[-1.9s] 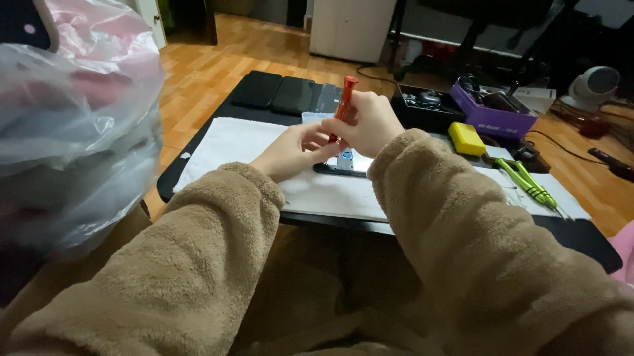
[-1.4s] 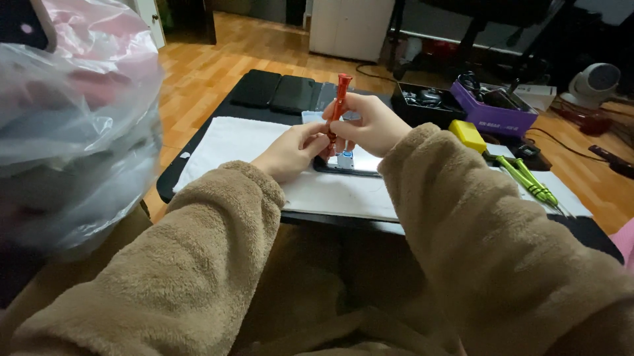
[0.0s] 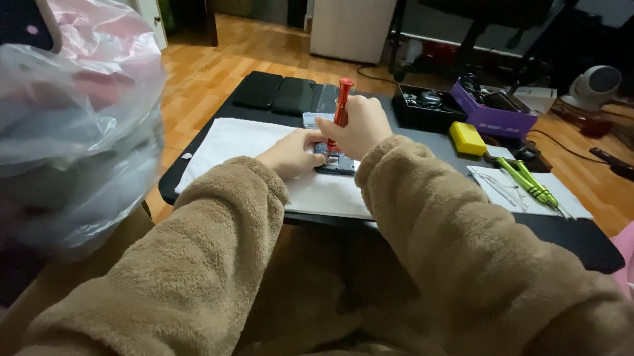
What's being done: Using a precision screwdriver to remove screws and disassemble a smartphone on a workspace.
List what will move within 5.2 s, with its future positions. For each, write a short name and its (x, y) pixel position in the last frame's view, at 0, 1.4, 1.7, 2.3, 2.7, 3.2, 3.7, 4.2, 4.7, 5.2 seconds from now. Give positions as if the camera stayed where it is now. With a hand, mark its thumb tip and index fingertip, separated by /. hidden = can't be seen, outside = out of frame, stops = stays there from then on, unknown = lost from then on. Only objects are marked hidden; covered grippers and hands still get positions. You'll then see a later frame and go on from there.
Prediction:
left hand: (327, 159)/(337, 144) (335, 158)/(332, 157) (334, 158)/(328, 160) (338, 161)/(331, 157) (335, 161)/(329, 158) (334, 162)/(329, 161) (334, 161)/(328, 160) (331, 160)/(327, 159) (335, 161)/(328, 162) (340, 159)/(332, 157)
right hand: (316, 120)/(339, 130) (314, 134)/(335, 137) (328, 127)/(326, 121) (320, 125)/(341, 127) (326, 127)/(325, 118) (322, 133)/(337, 129) (315, 130)/(322, 127) (324, 124)/(338, 127) (323, 133)/(319, 130) (320, 132)/(341, 134)

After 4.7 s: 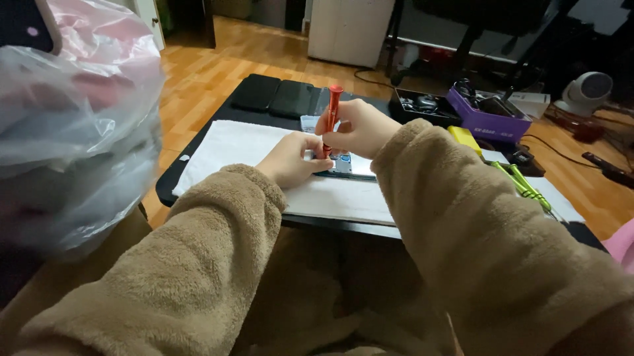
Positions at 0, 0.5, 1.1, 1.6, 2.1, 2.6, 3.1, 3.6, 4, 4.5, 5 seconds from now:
left hand: (332, 165)/(326, 166) (337, 163)/(329, 161) (331, 164)/(325, 165) (329, 164)/(323, 164) (332, 164)/(327, 163) (333, 164)/(327, 161) (332, 164)/(327, 163) (331, 163)/(326, 163) (332, 166)/(325, 164) (322, 165)/(339, 150) (326, 161)/(335, 148)
right hand: (321, 137)/(317, 134) (317, 136)/(339, 139) (319, 140)/(324, 134) (310, 140)/(332, 140) (323, 130)/(328, 127) (316, 134)/(335, 139) (327, 138)/(329, 132) (318, 135)/(332, 138) (322, 141)/(322, 136) (307, 141)/(334, 145) (322, 144)/(321, 136)

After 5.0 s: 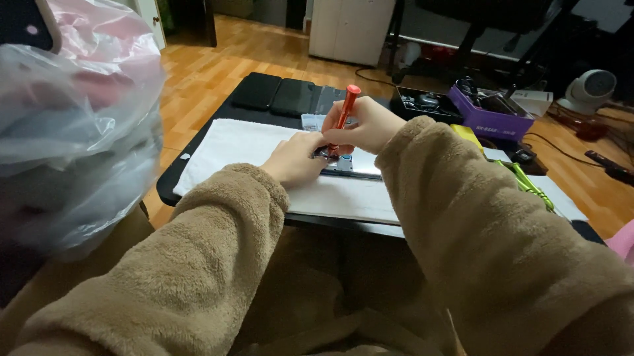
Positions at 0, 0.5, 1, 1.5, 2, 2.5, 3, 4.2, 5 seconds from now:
red precision screwdriver: (341, 120) (336, 117) (371, 125) (394, 130) stops
left hand: (327, 159)/(336, 146) (327, 155)/(334, 146) (322, 163)/(339, 144) (308, 150)/(332, 140) (322, 155)/(329, 139) (302, 129)/(310, 124) (306, 132)/(311, 132) (311, 132)/(313, 131) (305, 130)/(307, 132)
right hand: (323, 141)/(323, 134) (321, 131)/(333, 132) (345, 122)/(357, 146) (380, 120)/(382, 136) (380, 120)/(380, 137) (379, 123)/(377, 137) (377, 122)/(375, 143) stops

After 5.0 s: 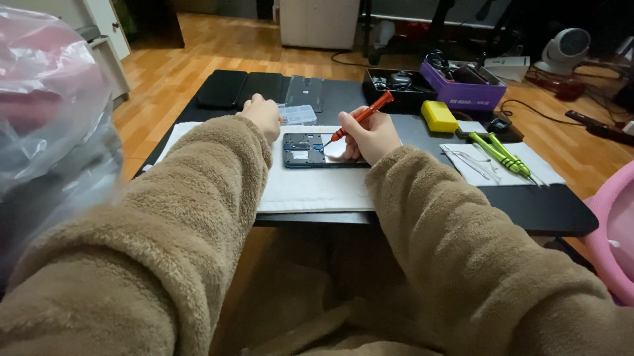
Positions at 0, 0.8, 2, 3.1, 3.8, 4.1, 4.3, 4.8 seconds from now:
red precision screwdriver: (360, 118) (359, 118) (359, 118) (340, 101) (324, 100) (315, 95) (296, 85) (283, 85)
left hand: (275, 125)/(278, 127) (278, 124)/(276, 126) (283, 121)/(278, 122) (291, 133)/(295, 121) (289, 136)/(290, 119) (286, 136)/(289, 119) (286, 135)/(286, 119) (270, 135)/(283, 118)
right hand: (338, 112)/(343, 132) (339, 113)/(342, 129) (338, 112)/(342, 130) (318, 96)/(319, 105) (305, 97)/(305, 107) (295, 100)/(298, 107) (283, 103)/(288, 101) (278, 106)/(280, 102)

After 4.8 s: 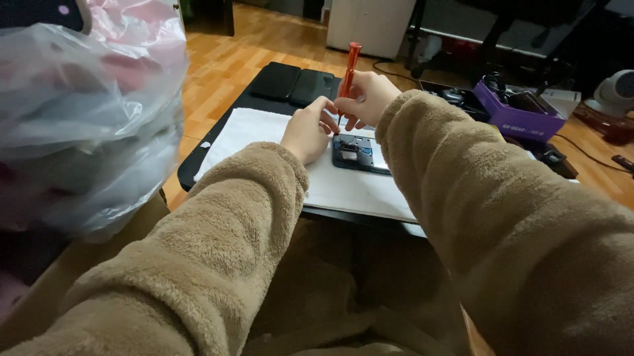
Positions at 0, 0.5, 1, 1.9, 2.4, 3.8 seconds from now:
left hand: (321, 131)/(337, 117) (318, 129)/(329, 100) (320, 130)/(331, 103) (320, 129)/(331, 105) (346, 129)/(343, 118) (337, 126)/(340, 130)
right hand: (337, 104)/(340, 101) (337, 98)/(339, 96) (340, 102)/(342, 101) (333, 109)/(339, 107) (321, 94)/(349, 111) (335, 98)/(346, 107)

